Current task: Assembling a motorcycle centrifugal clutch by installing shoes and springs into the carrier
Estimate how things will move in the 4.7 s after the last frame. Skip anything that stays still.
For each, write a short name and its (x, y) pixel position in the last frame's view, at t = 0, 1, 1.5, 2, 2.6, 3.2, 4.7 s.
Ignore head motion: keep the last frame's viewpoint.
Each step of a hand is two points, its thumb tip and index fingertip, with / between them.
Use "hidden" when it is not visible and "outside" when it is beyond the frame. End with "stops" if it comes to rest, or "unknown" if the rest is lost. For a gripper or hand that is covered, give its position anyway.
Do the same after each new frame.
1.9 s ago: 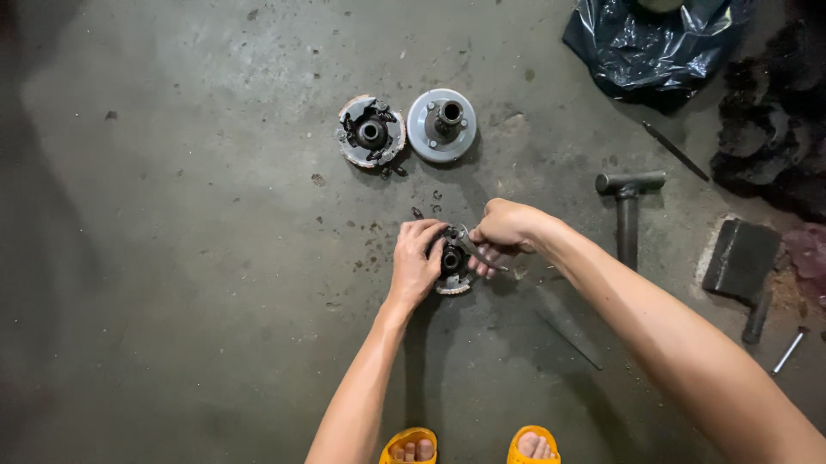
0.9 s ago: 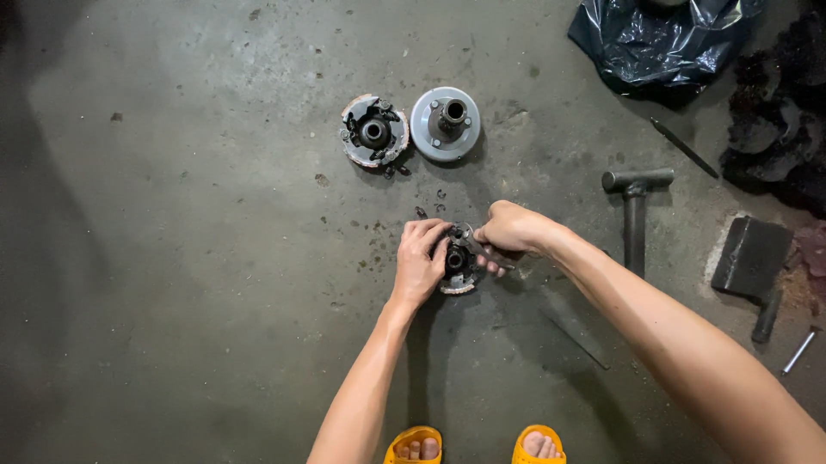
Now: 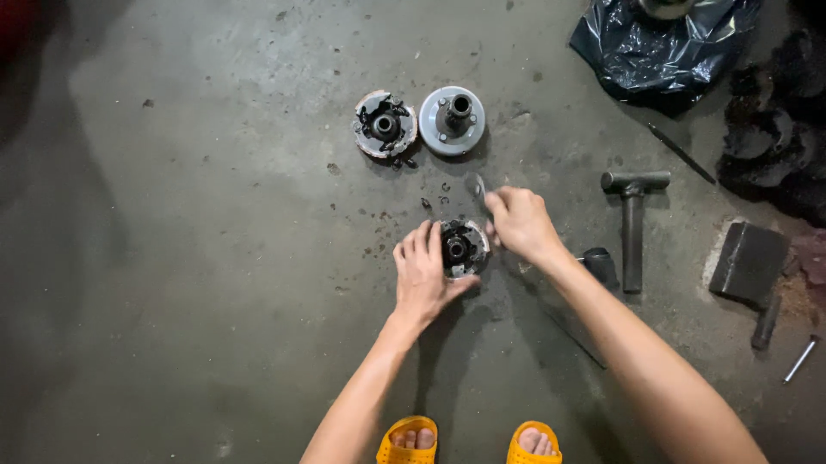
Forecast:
metal pliers: (485, 200) (507, 225) (475, 222) (461, 231) (465, 238) (481, 247) (484, 244)
small black retaining clip: (444, 200) (450, 195) (453, 192) (456, 222) (461, 236) hidden hidden
left hand: (474, 280)/(440, 223) (433, 191)/(432, 195) (446, 197)/(441, 189) (447, 219)/(448, 214) (454, 229)/(453, 226) (430, 251)/(423, 251) (469, 252)/(469, 242)
right hand: (488, 198)/(485, 215) (505, 241)/(505, 252) (478, 227)/(465, 248) (463, 241)/(462, 270) (473, 244)/(468, 276) (469, 257)/(465, 273) (477, 248)/(479, 256)

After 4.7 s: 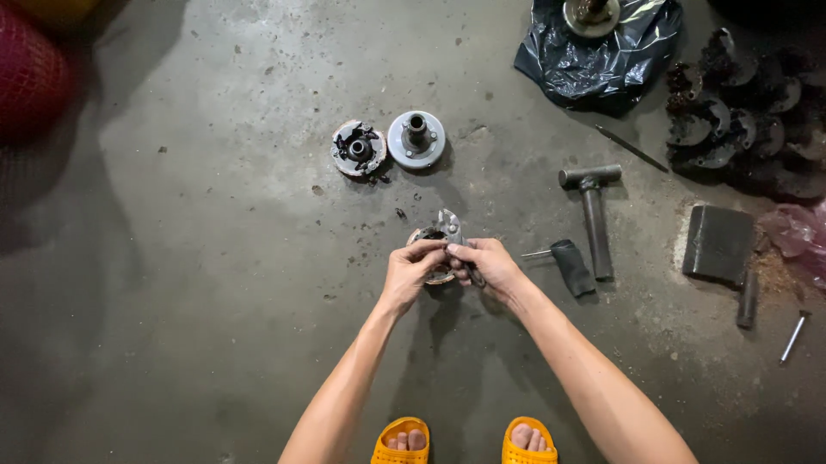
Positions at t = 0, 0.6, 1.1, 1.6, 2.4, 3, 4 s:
metal pliers: (458, 242) (477, 237) (481, 246) (476, 253) (459, 245) (458, 236) (464, 237)
left hand: (446, 252)/(446, 243) (434, 246)/(433, 246) (421, 231)/(420, 232) (431, 220)/(426, 225) (432, 237)/(434, 223) (434, 238)/(434, 224) (432, 238)/(424, 218)
right hand: (452, 246)/(454, 254) (469, 241)/(468, 254) (486, 237)/(472, 252) (483, 244)/(471, 254) (458, 228)/(460, 242) (454, 228)/(460, 241) (457, 224)/(468, 240)

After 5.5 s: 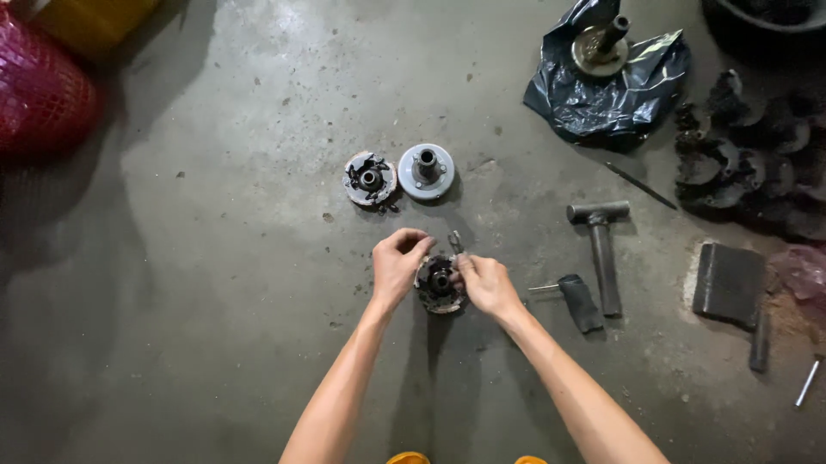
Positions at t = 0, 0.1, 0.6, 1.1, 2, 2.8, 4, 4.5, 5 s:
metal pliers: (460, 251) (449, 254) (446, 269) (452, 272) (506, 256) (496, 260) (484, 268) (484, 266) (498, 246)
clutch carrier with shoes: (440, 284) (440, 284) (440, 284) (440, 284) (440, 284) (459, 280) stops
small black retaining clip: (432, 238) (425, 239) (431, 253) (439, 262) hidden hidden hidden hidden hidden
left hand: (430, 243)/(429, 239) (423, 248)/(424, 240) (431, 259)/(431, 258) (439, 266)/(440, 265) (444, 262)/(442, 265) (459, 262)/(458, 253) (460, 266)/(462, 256) (459, 266)/(460, 256) (471, 315)/(440, 260)
right hand: (459, 259)/(453, 277) (447, 262)/(445, 287) (441, 275)/(453, 297) (455, 277)/(458, 307) (502, 262)/(497, 278) (490, 267)/(491, 282) (475, 270)/(490, 274) (484, 262)/(493, 277) (481, 220)/(481, 235)

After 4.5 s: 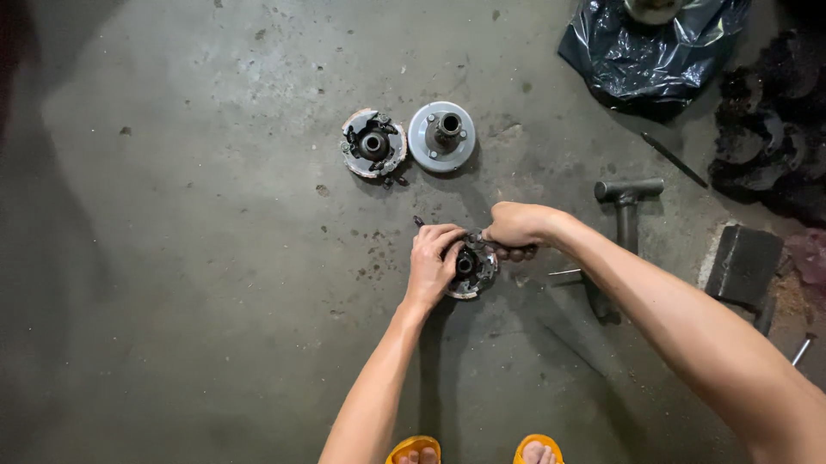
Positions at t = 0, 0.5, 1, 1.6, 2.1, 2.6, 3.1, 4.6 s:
metal pliers: (494, 245) (516, 227) (543, 204) (470, 253) (466, 284) (475, 297) (472, 306) (481, 265)
clutch carrier with shoes: (465, 264) (467, 261) (463, 238) stops
left hand: (464, 243)/(466, 233) (476, 296)/(446, 238) (457, 250)/(450, 208) (419, 246)/(411, 233) (445, 278)/(437, 254) (461, 300)/(460, 277) (452, 298)/(460, 287) (468, 264)/(469, 262)
right hand: (494, 241)/(504, 258) (498, 196)/(493, 211) (536, 215)/(549, 200) (477, 260)/(463, 268) (471, 300)/(476, 315) (479, 313)/(488, 323) (462, 323)/(479, 342) (483, 274)/(483, 287)

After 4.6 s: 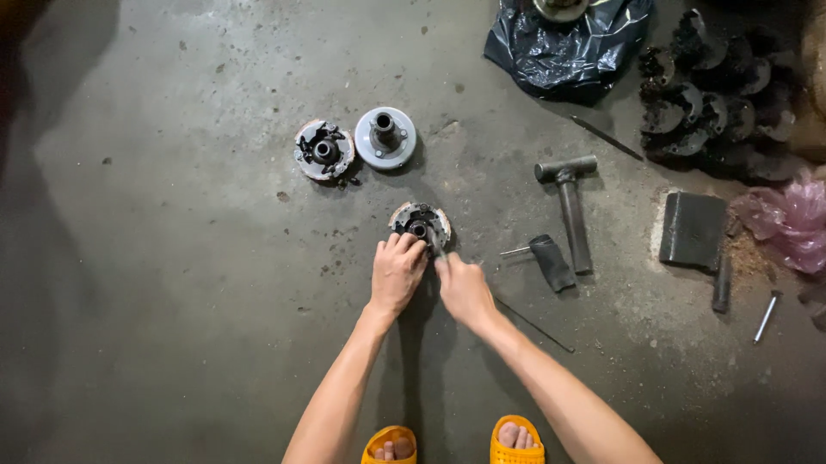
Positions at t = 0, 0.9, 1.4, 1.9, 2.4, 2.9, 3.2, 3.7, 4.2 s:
metal pliers: (439, 254) (436, 249) (421, 269) (420, 282) (424, 293) (459, 267) (439, 226) (463, 250) (447, 250)
left hand: (426, 254)/(425, 252) (356, 215)/(353, 204) (384, 249)/(374, 235) (404, 284)/(402, 264) (416, 296)/(414, 273) (378, 273)/(376, 268) (391, 275)/(390, 271) (418, 248)/(416, 245) (420, 249)/(420, 248)
right hand: (440, 261)/(445, 276) (432, 254)/(423, 265) (418, 280)/(431, 298) (417, 295)/(432, 309) (420, 313)/(437, 323) (457, 262)/(452, 279) (437, 237)/(437, 250) (461, 253)/(454, 273) (444, 252)/(440, 269)

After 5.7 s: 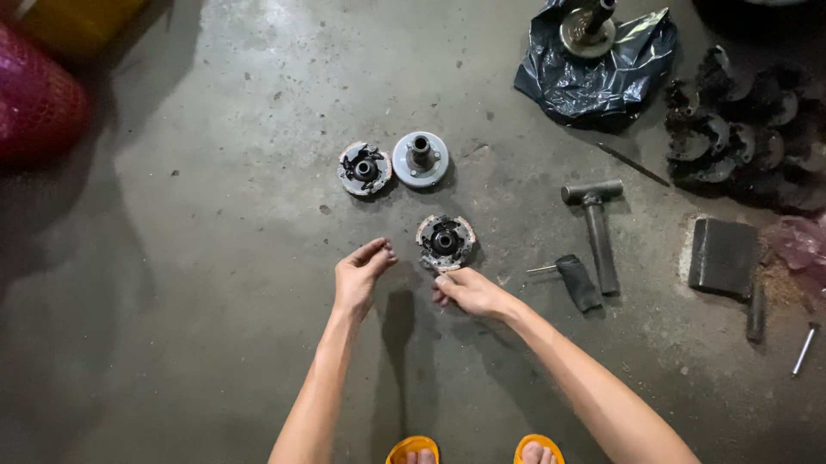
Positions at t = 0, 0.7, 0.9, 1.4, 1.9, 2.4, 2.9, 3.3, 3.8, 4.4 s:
metal pliers: (439, 275) (445, 296) (448, 301) (473, 286) (476, 276) (494, 275) (467, 252) (511, 213) (510, 197) (510, 197)
clutch carrier with shoes: (445, 242) (445, 242) (445, 242) (445, 242) (443, 246) (443, 235) (445, 235) (447, 236) (456, 270) (457, 274)
thin metal rod: (573, 359) (573, 359) (573, 359) (573, 359) (573, 359) (573, 359) (573, 359) (573, 359) (537, 321) (484, 266)
left hand: (387, 253)/(383, 244) (435, 301)/(436, 284) (439, 304)/(437, 285) (417, 273)/(412, 270) (417, 253)/(416, 251) (452, 254)/(452, 253) (453, 257)/(453, 255) (457, 263)/(447, 241) (458, 301)/(448, 239) (443, 286)/(430, 256)
right hand: (439, 279)/(435, 299) (443, 318)/(457, 327) (443, 318)/(458, 331) (471, 283)/(471, 304) (470, 283)/(465, 298) (491, 280)/(483, 297) (469, 258)/(465, 257) (526, 239)/(536, 233) (549, 337)/(551, 333) (484, 271)/(496, 272)

